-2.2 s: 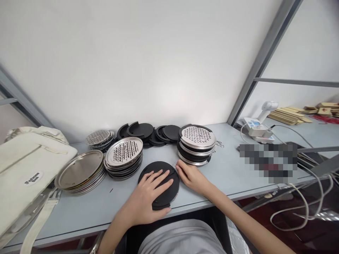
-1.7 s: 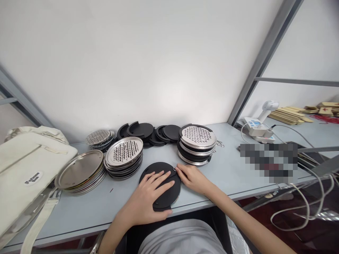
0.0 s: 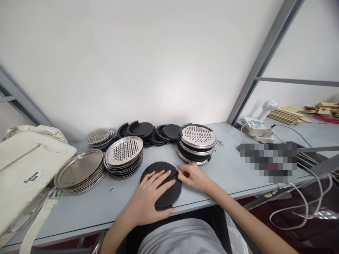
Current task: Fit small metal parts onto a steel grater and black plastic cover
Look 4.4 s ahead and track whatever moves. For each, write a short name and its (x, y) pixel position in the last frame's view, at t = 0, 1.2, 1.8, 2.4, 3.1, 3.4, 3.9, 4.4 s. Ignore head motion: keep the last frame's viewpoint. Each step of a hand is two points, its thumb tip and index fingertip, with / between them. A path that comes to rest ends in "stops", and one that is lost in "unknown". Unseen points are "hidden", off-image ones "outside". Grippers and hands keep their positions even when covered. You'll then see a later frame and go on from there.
left hand: (170, 208)/(177, 182) (169, 209)/(176, 181) (169, 209)/(176, 181) (168, 201)/(173, 176) (166, 205)/(175, 179) (169, 210)/(177, 182) stops

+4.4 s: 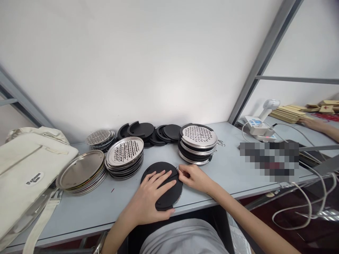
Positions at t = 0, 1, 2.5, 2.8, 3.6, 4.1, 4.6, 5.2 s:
round black plastic grater cover: (162, 186) (159, 182) (161, 184) (161, 184) (158, 182) (161, 180) (162, 177) (163, 175)
left hand: (169, 209)/(177, 183) (166, 202)/(174, 177) (167, 206)/(177, 182) (168, 206)/(177, 182) (167, 202)/(175, 179) (171, 194)/(176, 176) (172, 165)/(175, 161) (172, 165)/(173, 160)
right hand: (180, 173)/(186, 177) (179, 172)/(183, 177) (178, 172)/(186, 178) (179, 172)/(187, 178) (179, 173)/(186, 178) (179, 167)/(181, 172) (180, 162)/(179, 168) (179, 163)/(180, 169)

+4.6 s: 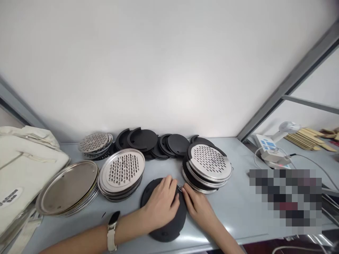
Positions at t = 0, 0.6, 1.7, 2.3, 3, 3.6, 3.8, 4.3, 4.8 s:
small metal ring clip: (180, 189) (182, 189) (183, 191) (182, 192) (184, 193) stops
left hand: (176, 195)/(180, 189) (176, 193)/(177, 186) (178, 200)/(180, 198) (177, 199)/(179, 194) (179, 199)/(185, 191) (180, 200)/(184, 193) (180, 200)/(184, 196) (179, 200)/(182, 197) (181, 200)/(183, 199)
right hand: (185, 191)/(183, 196) (184, 191)/(184, 199) (185, 193)/(186, 201) (185, 196)/(186, 203) (185, 196)/(186, 203) (186, 197)/(187, 205) (185, 197)/(188, 206) (187, 196)/(190, 206) (186, 197)/(194, 210)

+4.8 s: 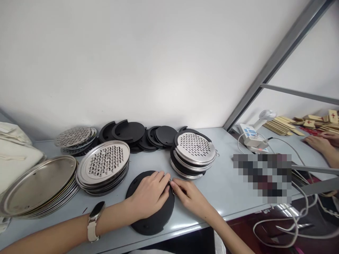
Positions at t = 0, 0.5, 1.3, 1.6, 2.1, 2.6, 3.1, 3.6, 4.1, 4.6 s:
left hand: (167, 187)/(168, 185) (167, 189)/(168, 187) (168, 189)/(177, 179) (168, 189)/(177, 180) (167, 189)/(178, 180) (168, 189)/(178, 181) (169, 188)/(175, 186) (170, 189)/(174, 188) (169, 188)/(174, 185) (169, 188)/(172, 185)
right hand: (171, 183)/(179, 195) (173, 187)/(181, 197) (175, 188)/(177, 197) (174, 186)/(178, 198) (172, 189)/(179, 198) (175, 190)/(179, 197) (174, 188)/(177, 196) (173, 188)/(175, 196) (173, 189)/(180, 196) (174, 186)/(179, 194)

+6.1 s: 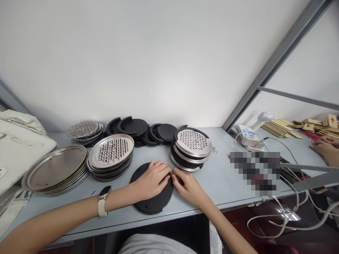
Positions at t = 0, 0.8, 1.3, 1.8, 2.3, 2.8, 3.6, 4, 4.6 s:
left hand: (169, 176)/(174, 176) (169, 177)/(175, 175) (169, 177)/(174, 175) (168, 176)/(173, 177) (169, 176)/(173, 177) (166, 172)/(172, 175) (165, 172)/(173, 176) (167, 173)/(173, 172) (175, 202)/(167, 170)
right hand: (174, 176)/(177, 183) (173, 175)/(175, 179) (173, 176)/(177, 181) (173, 177)/(173, 177) (173, 177)/(173, 177) (174, 177)/(173, 177) (174, 175)/(174, 175) (174, 175)/(175, 180) (174, 172)/(177, 179)

